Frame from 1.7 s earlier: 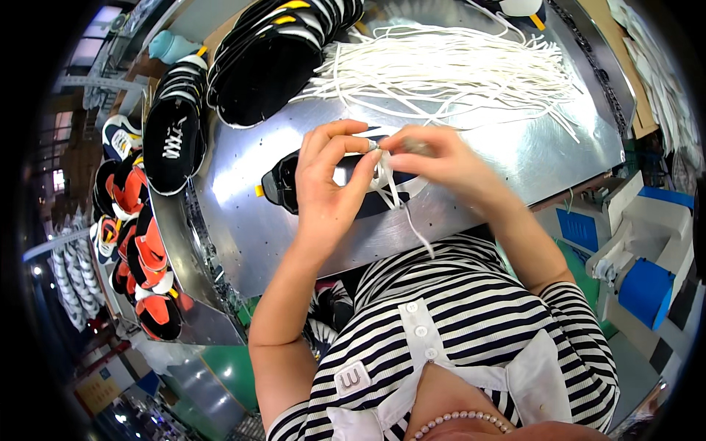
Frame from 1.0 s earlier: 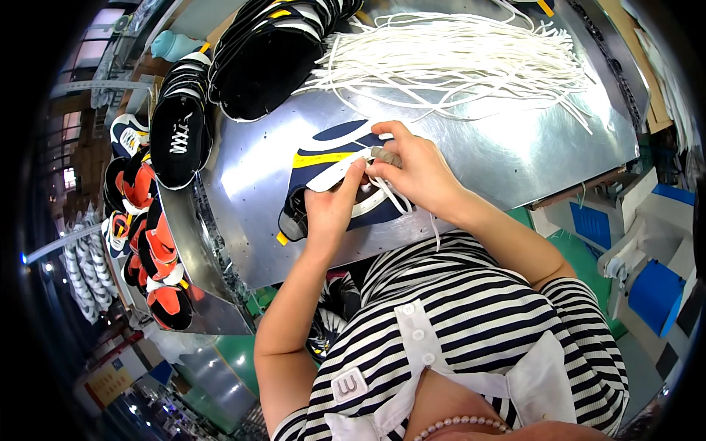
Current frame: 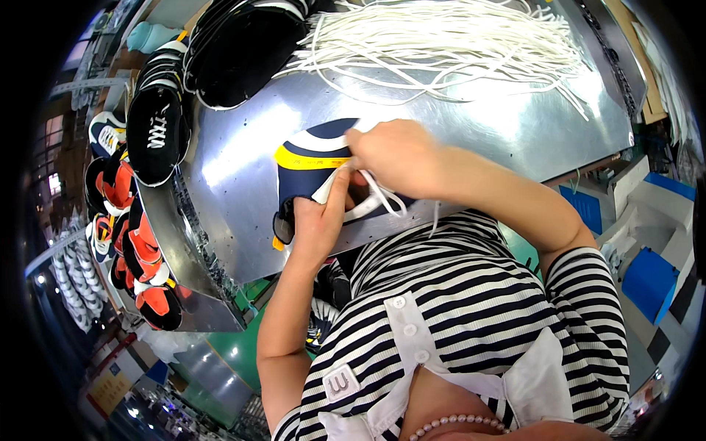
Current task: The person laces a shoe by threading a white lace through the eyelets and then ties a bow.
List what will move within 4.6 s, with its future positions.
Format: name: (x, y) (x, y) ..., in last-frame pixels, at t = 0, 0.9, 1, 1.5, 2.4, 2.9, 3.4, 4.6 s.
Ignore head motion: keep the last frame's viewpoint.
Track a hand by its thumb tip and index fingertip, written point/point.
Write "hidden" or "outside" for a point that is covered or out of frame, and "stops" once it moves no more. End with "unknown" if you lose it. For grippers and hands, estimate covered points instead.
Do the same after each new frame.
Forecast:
navy and white shoe upper: (336, 171) (343, 173) (338, 179) (343, 178) (330, 183) (340, 187) (345, 184) (354, 187)
lacing hook tool: (372, 135) (359, 112) (354, 109) (386, 196) hidden hidden (378, 202) (380, 180)
white shoelace: (382, 194) (367, 171) (362, 171) (355, 175) (337, 176) (353, 187) (385, 221) (378, 203)
left hand: (342, 173)/(348, 176) (347, 223)/(336, 219) (352, 207)/(340, 212) (353, 204)/(327, 193) (356, 206)/(346, 198) (367, 217)/(360, 212) (366, 232)/(363, 231) (357, 193)/(332, 180)
right hand: (360, 165)/(366, 152) (354, 116)/(358, 107) (357, 116)/(358, 109) (385, 202)/(382, 183) (355, 191)/(361, 177) (369, 199)/(371, 188) (378, 214)/(379, 207) (379, 189)/(381, 174)

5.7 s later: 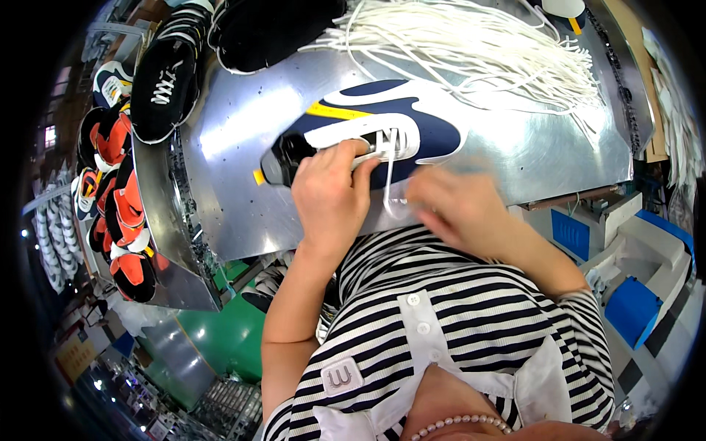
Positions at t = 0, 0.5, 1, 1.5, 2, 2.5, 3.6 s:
navy and white shoe upper: (370, 135) (340, 99) (347, 94) (373, 103) (360, 99) (355, 120) (360, 130)
lacing hook tool: hidden (411, 142) (430, 219) (412, 161) (423, 219) (427, 121) (426, 165)
white shoelace: (389, 160) (366, 116) (373, 133) (384, 139) (380, 133) (391, 117) (391, 118)
left hand: (370, 162)/(357, 151) (357, 151)/(350, 144) (351, 146)/(341, 133) (371, 144)/(367, 130) (355, 129)/(348, 117) (370, 143)/(365, 132) (384, 153)/(366, 146)
right hand: (425, 209)/(424, 197) (388, 153)/(393, 150) (401, 235)/(389, 237) (393, 160)/(369, 186) (392, 240)/(403, 235) (394, 135)/(400, 127) (416, 162)/(421, 153)

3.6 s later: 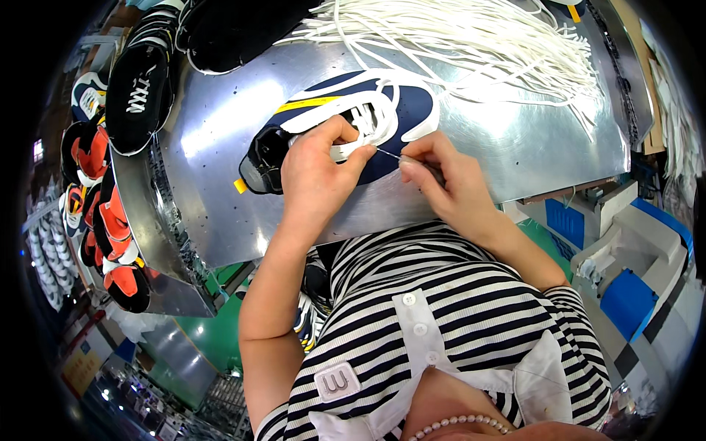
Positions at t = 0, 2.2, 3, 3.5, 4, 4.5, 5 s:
navy and white shoe upper: (344, 127) (367, 150) (352, 171) (353, 167) (349, 166) (349, 167) (348, 157)
lacing hook tool: (417, 164) hidden (388, 140) (415, 156) (418, 153) (397, 152) hidden
white shoelace: (377, 112) (402, 156) (381, 187) (384, 179) (386, 180) (384, 180) (371, 175)
left hand: (371, 151)/(351, 143) (374, 192)/(370, 173) (367, 166)/(336, 134) (364, 163)/(333, 133) (372, 162)/(333, 131) (361, 162)/(330, 134) (339, 158)/(319, 131)

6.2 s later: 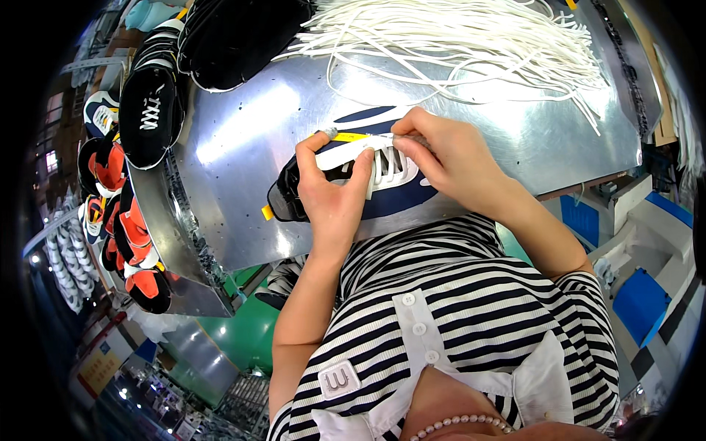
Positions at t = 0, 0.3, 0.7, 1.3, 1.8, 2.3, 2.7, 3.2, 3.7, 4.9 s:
navy and white shoe upper: (359, 163) (358, 163) (358, 163) (359, 157) (359, 160) (366, 146) (365, 157) (356, 158) (360, 155) (333, 183)
lacing hook tool: (408, 138) (401, 146) (402, 138) (403, 126) (380, 165) (388, 213) (401, 185) (403, 163) (407, 185) (380, 94)
white shoelace: (386, 165) (386, 167) (381, 174) (381, 154) (370, 169) (372, 157) (374, 156) (366, 158) (369, 151) (355, 158)
left hand: (369, 153)/(333, 138) (366, 153)/(330, 137) (360, 160)/(331, 143) (366, 156)/(328, 125) (365, 161)/(337, 129) (344, 146)/(315, 123) (359, 194)/(351, 179) (369, 188)/(352, 176) (371, 192)/(359, 177) (285, 230)/(315, 194)
right hand: (401, 144)/(402, 134) (399, 153)/(402, 146) (388, 156)/(394, 148) (393, 130)/(394, 119) (383, 166)/(369, 156) (382, 211)/(377, 206) (380, 192)/(386, 183) (378, 171)/(385, 147) (397, 190)/(405, 183) (359, 102)/(359, 98)

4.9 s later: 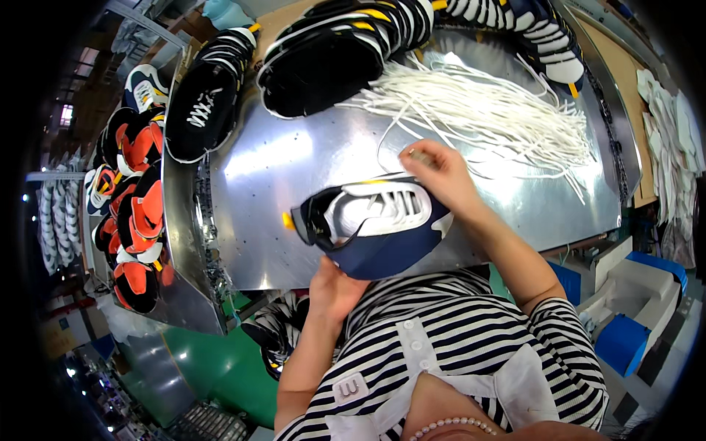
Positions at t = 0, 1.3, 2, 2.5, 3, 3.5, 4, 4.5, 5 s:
navy and white shoe upper: (373, 224) (200, 116) hidden hidden hidden hidden hidden hidden hidden
lacing hook tool: (421, 159) (438, 126) (485, 182) (430, 198) (421, 197) (412, 196) (421, 204) (407, 199) hidden
white shoelace: (395, 206) (199, 115) hidden hidden hidden hidden hidden hidden hidden
navy and white shoe upper: (318, 77) (303, 78) (350, 192) (384, 172) (353, 206) (354, 202) (358, 206) (356, 209) (367, 194)
white shoelace: hidden (419, 171) (464, 208) (442, 228) (429, 228) (415, 228) (409, 230) (415, 228) (390, 223)
shoe upper with black lining: hidden (326, 48) (243, 128) stops
left hand: (321, 256)/(350, 232) (249, 115)/(240, 114) (395, 217)/(393, 192) (384, 182)/(374, 155) (370, 172)/(389, 182) (380, 197)/(386, 187) (383, 201)/(382, 191) (385, 213)/(382, 195) (346, 188)/(359, 193)
right hand: (405, 162)/(403, 158) (417, 139)/(419, 104) (472, 194)/(469, 182) (419, 202)/(419, 201) (391, 180)/(392, 175) (392, 200)/(404, 182) (412, 208)/(413, 200) (409, 205)/(409, 198) (415, 181)/(430, 143)

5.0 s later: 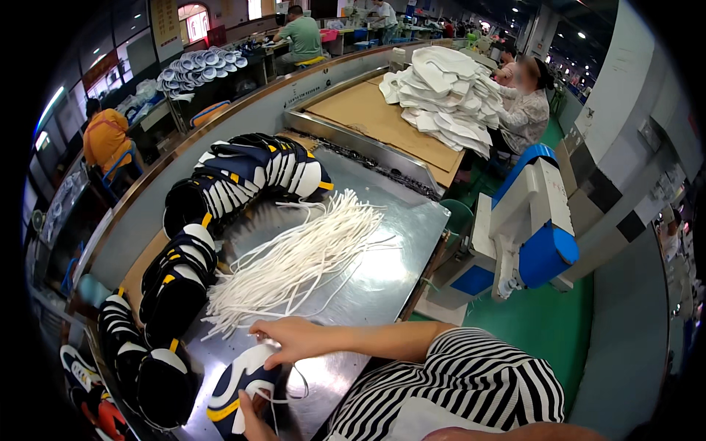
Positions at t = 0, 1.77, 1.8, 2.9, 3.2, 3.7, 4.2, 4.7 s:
lacing hook tool: hidden (356, 372) (350, 372) (305, 374) (297, 376) (289, 357) (280, 337) (286, 334)
navy and white shoe upper: (245, 391) (217, 380) (235, 387) (264, 391) (265, 390) (264, 393) (252, 387) (258, 386)
white shoelace: (289, 391) (310, 384) (315, 381) (262, 374) (265, 372) (273, 372) (312, 394) (317, 399)
left hand: (241, 393)/(256, 389) (243, 410)/(232, 404) (259, 406)/(248, 399) (275, 379)/(273, 389) (280, 383)/(275, 385) (282, 400)/(277, 387) (272, 394)/(274, 392) (256, 384)/(256, 382)
right hand: (264, 362)/(253, 333) (349, 389)/(344, 383) (345, 392)/(339, 385) (298, 380)/(300, 377) (297, 377)/(300, 372) (293, 385)/(292, 374) (274, 364)/(268, 337) (277, 356)/(274, 338)

